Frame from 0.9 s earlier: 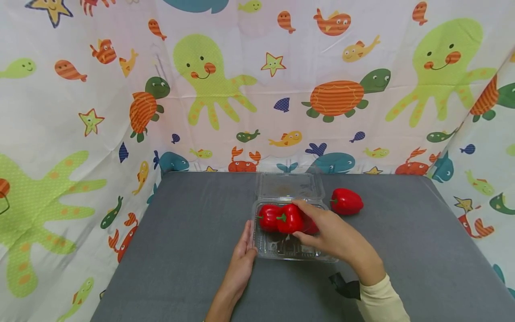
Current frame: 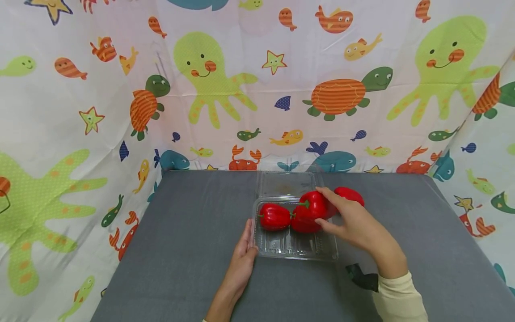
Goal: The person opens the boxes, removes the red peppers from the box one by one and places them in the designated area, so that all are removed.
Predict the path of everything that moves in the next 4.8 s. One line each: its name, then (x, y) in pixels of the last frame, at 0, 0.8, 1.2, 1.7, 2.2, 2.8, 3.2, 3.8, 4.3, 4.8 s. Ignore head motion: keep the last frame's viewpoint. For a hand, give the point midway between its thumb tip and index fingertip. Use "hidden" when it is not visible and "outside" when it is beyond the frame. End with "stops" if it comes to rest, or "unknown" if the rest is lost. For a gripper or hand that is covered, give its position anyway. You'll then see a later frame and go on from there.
red bell pepper: (316, 206) (340, 197) (353, 196) (367, 196) (379, 199) (385, 202) stops
right hand: (318, 208) (342, 199) (354, 197) (366, 197) (376, 199) (384, 203) stops

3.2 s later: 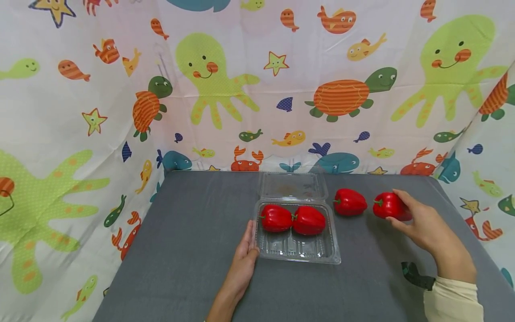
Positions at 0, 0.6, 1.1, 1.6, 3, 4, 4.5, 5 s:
right hand: (389, 208) (390, 209) (388, 207) (387, 208) (385, 202) (327, 201) (310, 215) (307, 222)

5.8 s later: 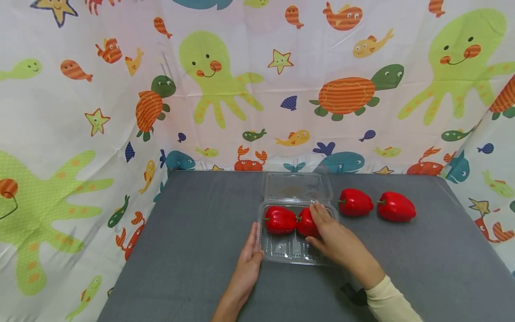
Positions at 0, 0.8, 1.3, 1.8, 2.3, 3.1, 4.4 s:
red bell pepper: (313, 223) (313, 223) (313, 223) (312, 222) (312, 220) (317, 212) (342, 208)
right hand: (310, 223) (311, 222) (310, 222) (311, 221) (311, 218) (316, 214) (341, 209)

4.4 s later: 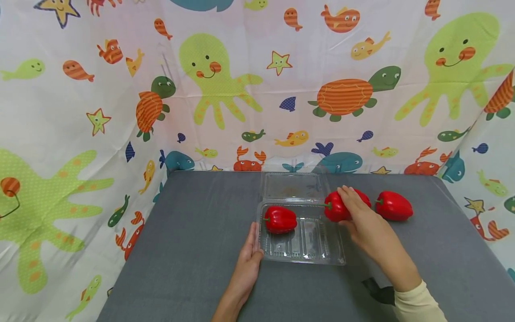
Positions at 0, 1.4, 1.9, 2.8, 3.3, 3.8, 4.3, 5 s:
red bell pepper: (340, 207) (356, 213) (358, 219) (360, 227) stops
right hand: (340, 208) (356, 215) (357, 219) (357, 228) (356, 229) (355, 229) (356, 229) (346, 222)

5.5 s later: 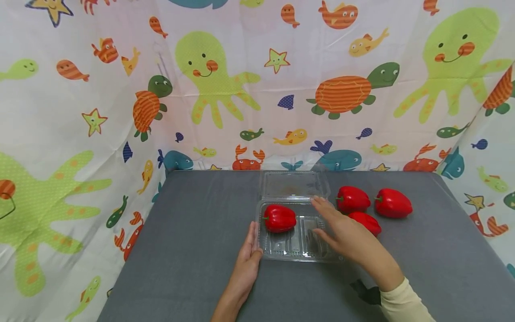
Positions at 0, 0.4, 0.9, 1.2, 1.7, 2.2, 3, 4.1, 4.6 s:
right hand: (314, 217) (296, 221) (285, 222) (282, 222) (278, 220) (278, 218) (278, 216) stops

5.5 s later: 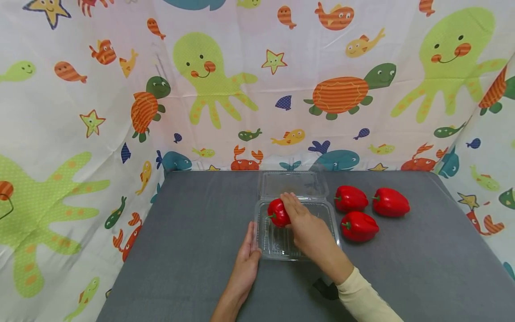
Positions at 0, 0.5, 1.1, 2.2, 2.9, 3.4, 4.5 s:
red bell pepper: (282, 213) (287, 211) (299, 209) (319, 202) (332, 198) (342, 196) (375, 197)
right hand: (286, 212) (292, 211) (304, 210) (326, 205) (338, 202) (347, 199) (381, 197)

